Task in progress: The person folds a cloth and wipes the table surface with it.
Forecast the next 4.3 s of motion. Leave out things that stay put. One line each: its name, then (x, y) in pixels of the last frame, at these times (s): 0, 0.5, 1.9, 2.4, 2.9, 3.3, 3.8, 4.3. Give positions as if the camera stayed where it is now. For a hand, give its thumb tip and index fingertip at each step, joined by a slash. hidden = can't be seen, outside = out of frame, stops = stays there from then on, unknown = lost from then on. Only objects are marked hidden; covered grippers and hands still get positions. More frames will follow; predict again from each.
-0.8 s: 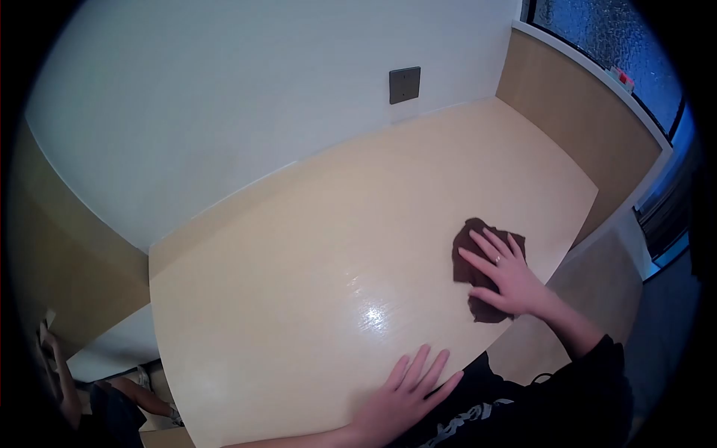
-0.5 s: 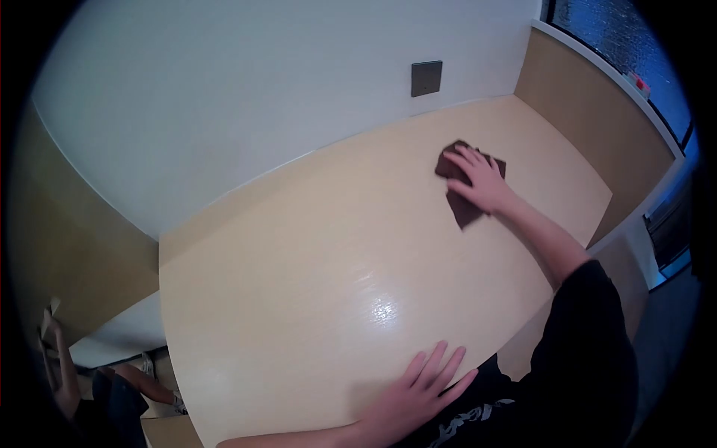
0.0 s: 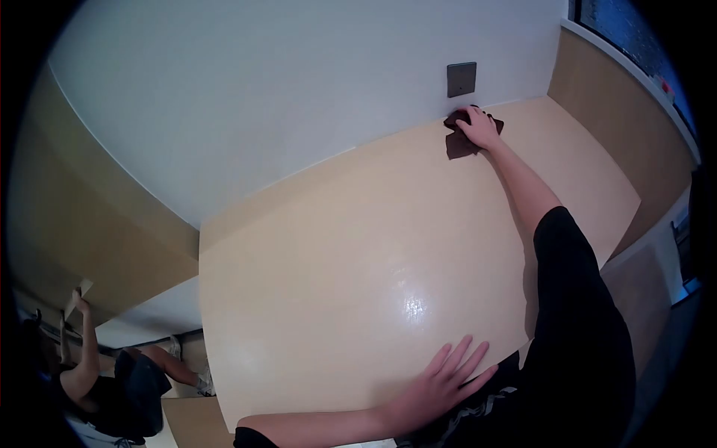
dark brown cloth: (469, 133) (507, 189) (425, 112) (526, 289) (502, 249) (443, 146) (460, 195) (517, 303)
left hand: (461, 388)/(496, 363) (456, 384)/(494, 363) (438, 295)/(468, 269) (467, 382)/(507, 360) (473, 386)/(505, 362) (474, 387)/(506, 361) (477, 377)/(499, 349) (479, 379)/(501, 349)
right hand: (454, 119)/(460, 108) (491, 193)/(494, 164) (418, 115)/(432, 103) (515, 303)/(521, 261) (490, 252)/(487, 213) (423, 140)/(440, 122) (450, 198)/(451, 168) (514, 317)/(504, 276)

